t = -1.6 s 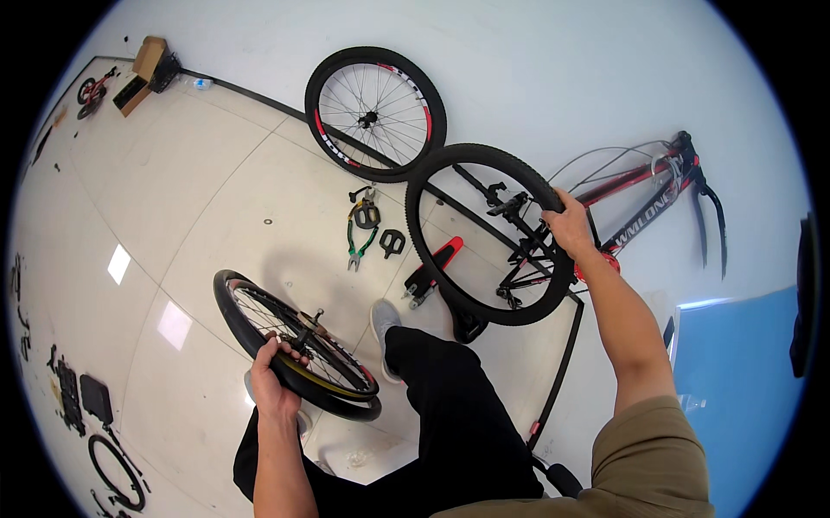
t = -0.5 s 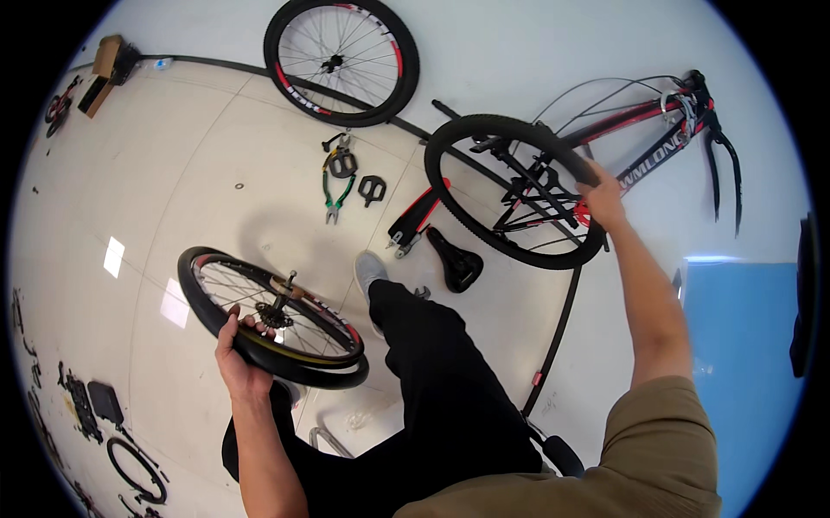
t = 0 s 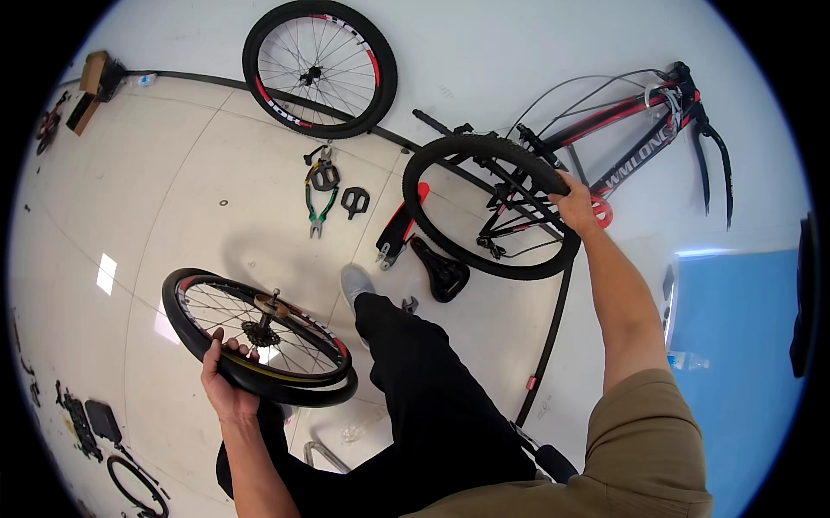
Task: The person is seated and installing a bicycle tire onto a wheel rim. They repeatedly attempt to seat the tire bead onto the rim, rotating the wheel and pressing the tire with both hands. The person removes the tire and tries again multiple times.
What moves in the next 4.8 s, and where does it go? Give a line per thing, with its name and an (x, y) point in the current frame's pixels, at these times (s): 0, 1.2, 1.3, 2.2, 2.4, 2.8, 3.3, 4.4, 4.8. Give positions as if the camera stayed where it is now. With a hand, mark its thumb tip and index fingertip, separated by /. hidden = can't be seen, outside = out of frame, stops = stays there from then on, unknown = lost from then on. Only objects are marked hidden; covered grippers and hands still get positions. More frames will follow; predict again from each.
rear wheel with sprockets and inner tube: (261, 334) (256, 337) (254, 333) outside outside hidden hidden hidden hidden
left hand: (215, 340)/(221, 329) (264, 311)/(260, 298) (271, 309)/(261, 287) (205, 358)/(170, 355) (113, 375)/(63, 385) unknown
right hand: (551, 197)/(554, 171) (292, 352)/(286, 317) (286, 337)/(287, 312) unknown

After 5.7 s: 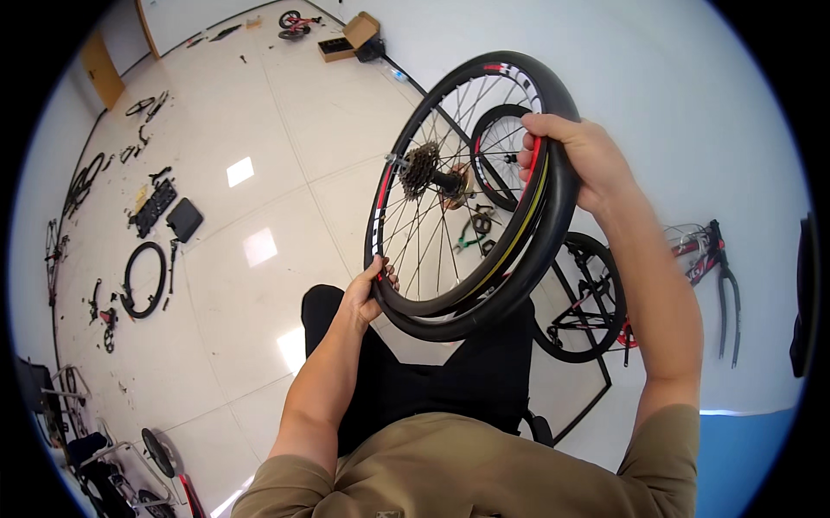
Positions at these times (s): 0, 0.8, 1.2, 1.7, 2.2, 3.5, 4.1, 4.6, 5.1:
rear wheel with sprockets and inner tube: (460, 190) (424, 244) (426, 267) (427, 285) (425, 286) (417, 286) (411, 286) (407, 287) (414, 284)
left hand: (377, 252)/(387, 258) (434, 296)/(435, 288) (464, 308)/(448, 311) (462, 327)/(446, 320) (460, 326)/(445, 321) (392, 324)/(387, 305) (394, 264)/(397, 280) (384, 267)/(391, 280) (394, 262)/(403, 275)
right hand: (529, 118)/(530, 136) (432, 207)/(434, 206) (443, 223)/(446, 228) (441, 237)/(445, 242) (437, 236)/(441, 243) (403, 293)/(409, 302) (387, 299)/(393, 295) (379, 303)/(388, 296) (387, 297)/(394, 294)

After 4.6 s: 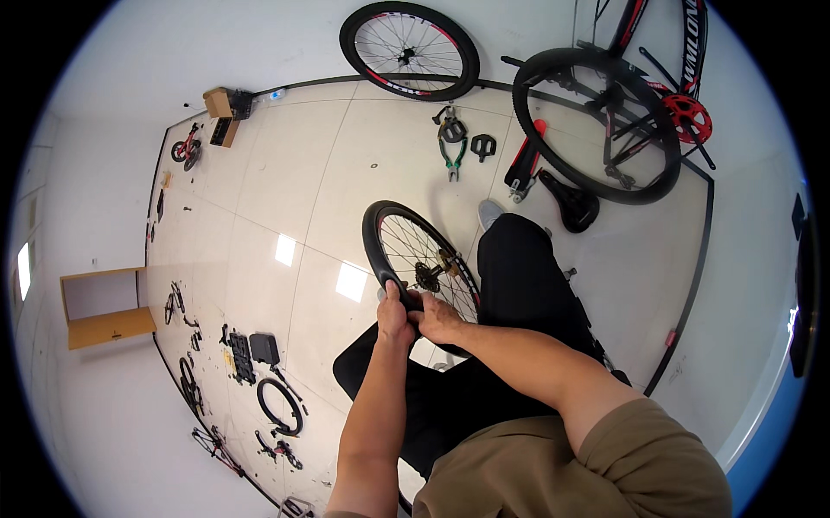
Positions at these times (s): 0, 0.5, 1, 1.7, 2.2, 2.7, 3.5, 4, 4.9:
black knobby bicycle tire: (597, 126) (597, 126) (597, 126) (601, 125) (575, 144) (529, 96) (410, 147) (427, 170) (434, 174)
rear wheel with sprockets and inner tube: (423, 275) (423, 271) (420, 269) (428, 268) (426, 271) (422, 273) (418, 279) (415, 280) (336, 234)
left hand: (387, 281)/(405, 282) (383, 278)/(405, 275) (383, 280)/(399, 281) (393, 278)/(404, 277) (397, 280)/(407, 279) (399, 279)/(409, 281) (408, 280)/(419, 285) (405, 282)/(416, 286) (329, 247)/(342, 241)
right hand: (408, 314)/(416, 295) (409, 306)/(418, 291) (399, 310)/(405, 294) (632, 82)/(642, 63) (587, 128)/(588, 113) (545, 66)/(547, 56) (414, 140)/(423, 129) (426, 175)/(437, 162) (426, 178)/(441, 168)

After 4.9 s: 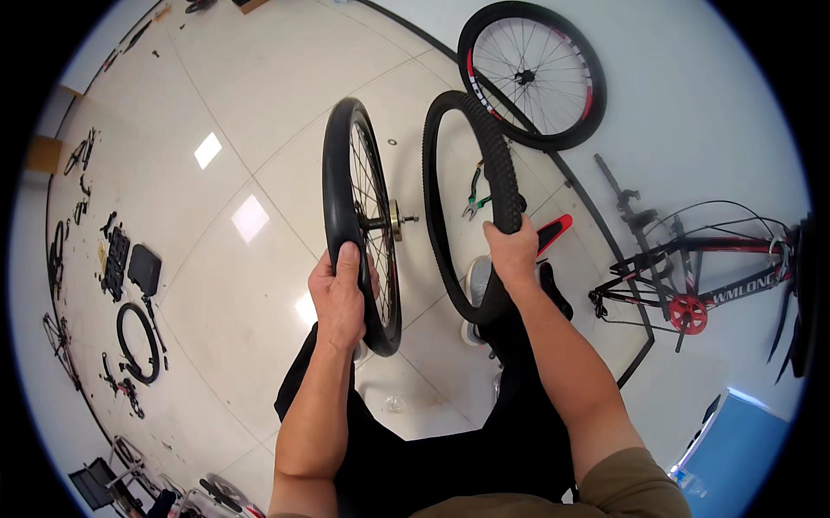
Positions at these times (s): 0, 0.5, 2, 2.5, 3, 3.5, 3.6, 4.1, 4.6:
black knobby bicycle tire: (472, 207) (459, 199) (459, 199) (441, 204) (400, 206) (404, 209) (404, 208) (409, 206) (412, 203)
rear wheel with sprockets and inner tube: (364, 225) (358, 216) (409, 207) (404, 207) (409, 206) (420, 204) (421, 202) (426, 201) (430, 197)
left hand: (349, 239)/(361, 236) (331, 230)/(347, 227) (391, 208)/(407, 211) (387, 207)/(403, 209) (338, 214)/(360, 211) (344, 207)/(367, 208) (347, 205)/(370, 209) (364, 201)/(377, 212) (375, 192)/(388, 205)
right hand: (488, 222)/(503, 219) (469, 203)/(485, 205) (468, 209)/(482, 210) (442, 225)/(459, 218) (391, 247)/(412, 226) (390, 248)/(411, 234) (391, 247)/(411, 232) (397, 249)/(419, 235) (401, 244)/(420, 230)

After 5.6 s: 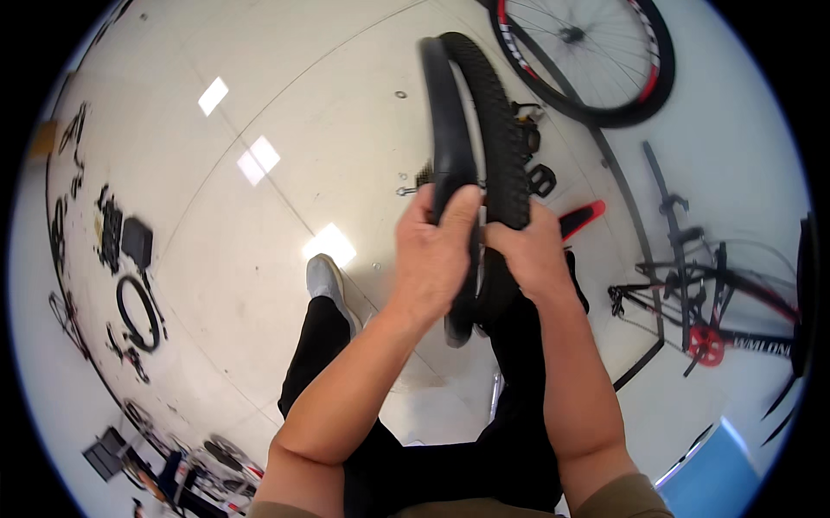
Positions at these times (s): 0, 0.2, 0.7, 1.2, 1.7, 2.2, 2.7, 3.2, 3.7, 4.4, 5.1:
black knobby bicycle tire: (490, 179) (494, 187) (494, 190) (498, 201) (498, 212) (501, 210) (505, 210) (505, 219) (506, 223) (493, 229) (476, 225)
rear wheel with sprockets and inner tube: (453, 188) (470, 183) (467, 185) (470, 195) (474, 205) (476, 201) (474, 199) (465, 201) (465, 204) (459, 197) (448, 196)
left hand: (476, 184)/(475, 196) (528, 194)/(517, 194) (544, 209)/(527, 205) (543, 217)/(526, 212) (547, 236)/(525, 223) (545, 225)/(528, 220) (540, 215)/(525, 213) (520, 198)/(501, 197) (506, 183)/(493, 187) (509, 176)/(492, 181) (492, 172)/(480, 177)
right hand: (492, 228)/(490, 209) (520, 216)/(515, 208) (530, 260)/(532, 249) (527, 294)/(529, 278) (519, 297)/(525, 285) (526, 287)/(528, 279) (534, 290)/(533, 278) (510, 298)/(516, 278) (501, 310)/(505, 288) (497, 315)/(500, 290) (495, 321)/(492, 285)

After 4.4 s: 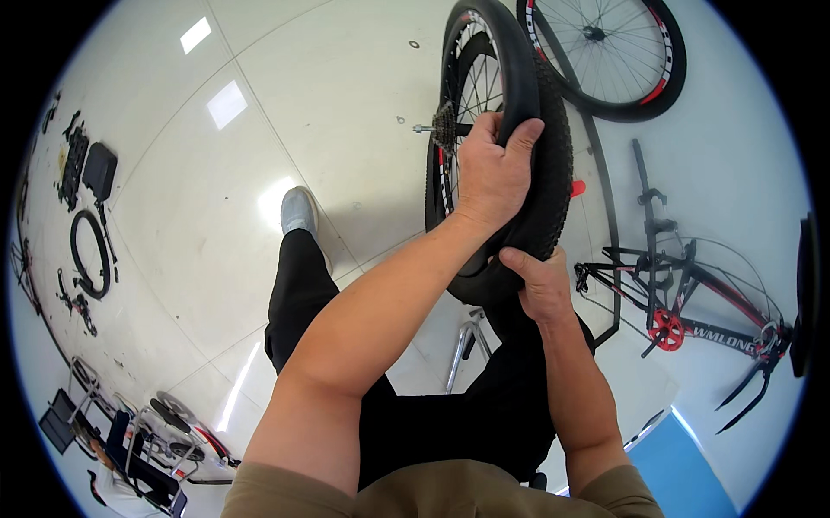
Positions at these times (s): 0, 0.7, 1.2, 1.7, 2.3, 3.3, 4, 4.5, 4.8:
black knobby bicycle tire: (506, 171) (495, 162) (501, 164) (508, 156) (511, 158) (509, 169) (494, 186) (496, 200) (496, 187)
rear wheel with sprockets and inner tube: (484, 133) (474, 130) (476, 132) (474, 131) (475, 131) (492, 146) (495, 167) (496, 184) (494, 171)
left hand: (541, 121)/(514, 127) (528, 114)/(503, 121) (525, 121)/(500, 123) (510, 128)/(496, 129) (515, 121)/(507, 124) (554, 175)/(530, 162) (545, 225)/(525, 202) (541, 261)/(523, 232) (525, 242)/(507, 215)
right hand: (501, 253)/(503, 232) (505, 254)/(500, 223) (502, 244)/(501, 211) (498, 234)/(496, 216) (506, 232)/(501, 208) (561, 188)/(547, 166) (569, 144)/(538, 142) (576, 145)/(538, 146) (602, 135)/(547, 143)

